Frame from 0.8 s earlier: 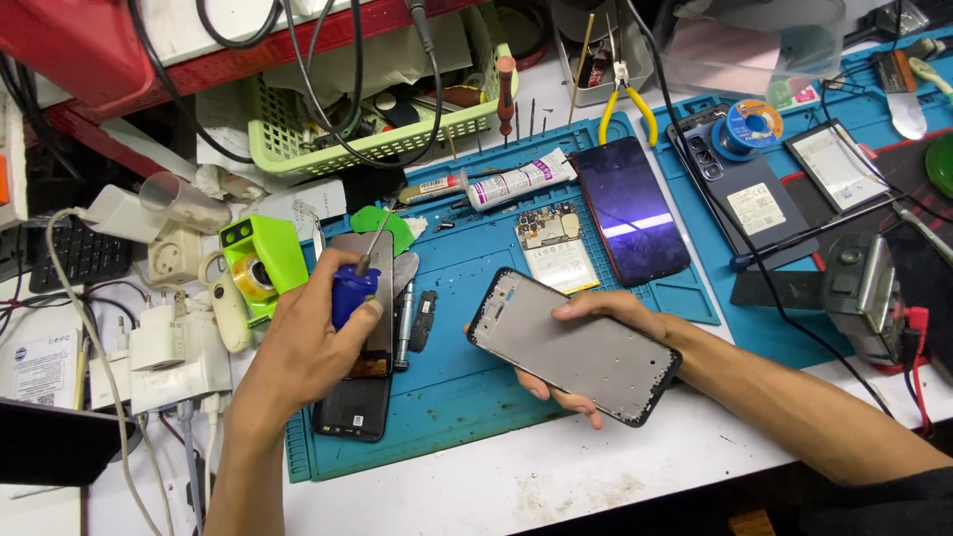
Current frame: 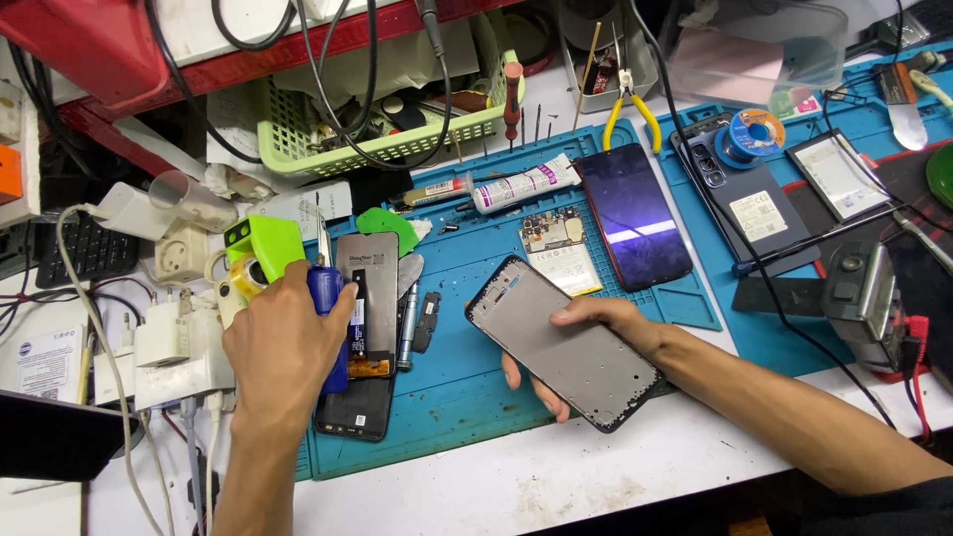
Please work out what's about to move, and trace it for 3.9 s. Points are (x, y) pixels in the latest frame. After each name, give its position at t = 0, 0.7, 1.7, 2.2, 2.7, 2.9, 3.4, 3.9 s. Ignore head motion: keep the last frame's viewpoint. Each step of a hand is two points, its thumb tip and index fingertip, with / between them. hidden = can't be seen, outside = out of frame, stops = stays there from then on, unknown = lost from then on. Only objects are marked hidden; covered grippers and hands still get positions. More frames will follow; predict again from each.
phone frame with gray metal plate: (563, 342) (562, 350) (502, 249) (503, 344) (505, 332) (507, 335) (505, 334) (499, 332)
left hand: (346, 294)/(307, 276) (473, 316)/(455, 290) (442, 291)/(452, 315) (401, 278)/(419, 293) (500, 361)/(515, 280) (463, 320)/(463, 262) (491, 391)/(497, 322) (491, 397)/(506, 339)
right hand: (537, 300)/(507, 377) (535, 305)/(504, 386) (595, 250)/(503, 251) (508, 382)/(494, 388) (518, 366)/(498, 357) (523, 363)/(490, 334) (519, 364)/(489, 339) (523, 332)/(487, 297)

